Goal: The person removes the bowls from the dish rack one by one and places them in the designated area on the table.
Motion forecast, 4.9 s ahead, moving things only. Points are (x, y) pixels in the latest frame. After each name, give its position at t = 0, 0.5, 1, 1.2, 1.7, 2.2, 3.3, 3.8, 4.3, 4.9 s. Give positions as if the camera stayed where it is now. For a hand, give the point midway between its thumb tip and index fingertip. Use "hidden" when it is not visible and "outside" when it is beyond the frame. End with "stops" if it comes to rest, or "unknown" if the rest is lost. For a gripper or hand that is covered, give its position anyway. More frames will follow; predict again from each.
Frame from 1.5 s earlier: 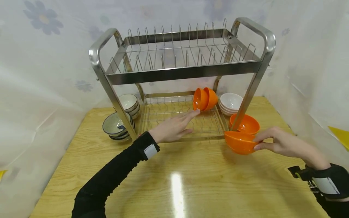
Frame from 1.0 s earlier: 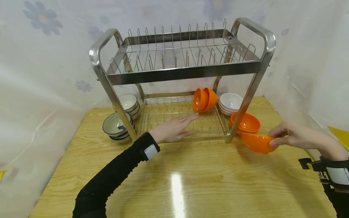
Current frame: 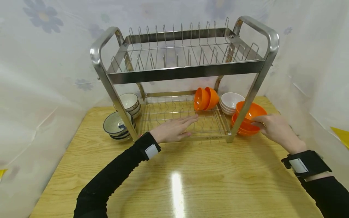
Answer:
orange plastic bowl: (202, 99) (202, 99) (202, 99) (202, 99) (202, 99) (202, 99) (202, 99) (197, 97) (192, 98) (194, 97)
left hand: (197, 127) (198, 127) (200, 122) (202, 115) (206, 107) (205, 103) (200, 102) (196, 97) (190, 98) (192, 99)
right hand: (254, 124) (249, 133) (248, 125) (246, 122) (243, 121) (242, 122) (242, 123) (243, 123) (247, 120) (255, 118)

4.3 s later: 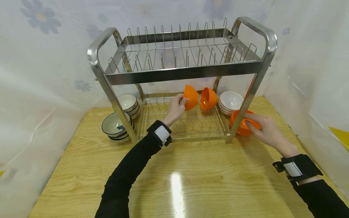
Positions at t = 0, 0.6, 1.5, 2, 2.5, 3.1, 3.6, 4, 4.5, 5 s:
orange plastic bowl: (191, 98) (192, 97) (197, 105) (200, 110) (202, 113) (204, 117) (207, 119) (208, 121) (209, 122) (211, 123)
left hand: (189, 98) (191, 100) (193, 110) (194, 117) (195, 122) (197, 126) (196, 126) (198, 126) (199, 127) (200, 123)
right hand: (246, 120) (253, 119) (238, 124) (227, 118) (222, 117) (218, 122) (216, 129) (218, 133) (219, 135) (222, 136)

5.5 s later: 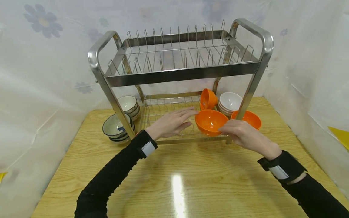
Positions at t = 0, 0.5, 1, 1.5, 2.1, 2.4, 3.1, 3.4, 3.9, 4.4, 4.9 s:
orange plastic bowl: (212, 122) (219, 118) (229, 129) (249, 145) (260, 114) (251, 112) (245, 119) stops
left hand: (196, 119) (193, 118) (192, 118) (191, 118) (191, 120) (190, 120) (193, 120) (194, 118) (198, 115) (201, 111) (204, 109)
right hand: (223, 135) (231, 132) (245, 139) (262, 146) (265, 123) (255, 121) (246, 127) (245, 123) (244, 121) (243, 120) (241, 121)

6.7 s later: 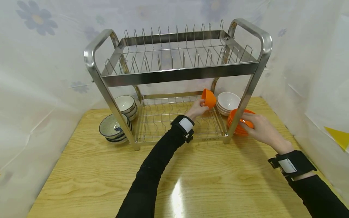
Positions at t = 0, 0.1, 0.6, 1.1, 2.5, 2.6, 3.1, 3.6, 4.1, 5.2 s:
orange plastic bowl: (208, 99) (210, 101) (207, 102) (205, 101) (197, 110) (197, 110) (197, 114) (198, 118) (201, 122) (203, 126)
left hand: (209, 104) (209, 104) (207, 103) (204, 102) (192, 118) (192, 119) (189, 125) (188, 129) (192, 130) (193, 133)
right hand: (239, 122) (239, 122) (239, 122) (239, 120) (245, 124) (243, 124) (234, 128) (219, 127) (214, 132) (214, 138)

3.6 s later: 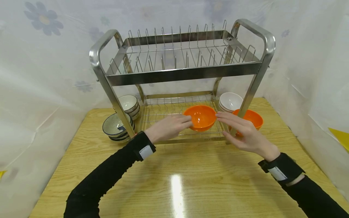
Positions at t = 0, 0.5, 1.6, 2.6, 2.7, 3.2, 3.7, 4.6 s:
orange plastic bowl: (200, 117) (203, 121) (206, 125) (214, 124) (215, 123) (224, 118) (231, 134) (261, 123)
right hand: (222, 127) (216, 132) (217, 138) (225, 139) (226, 138) (232, 135) (245, 150) (271, 134)

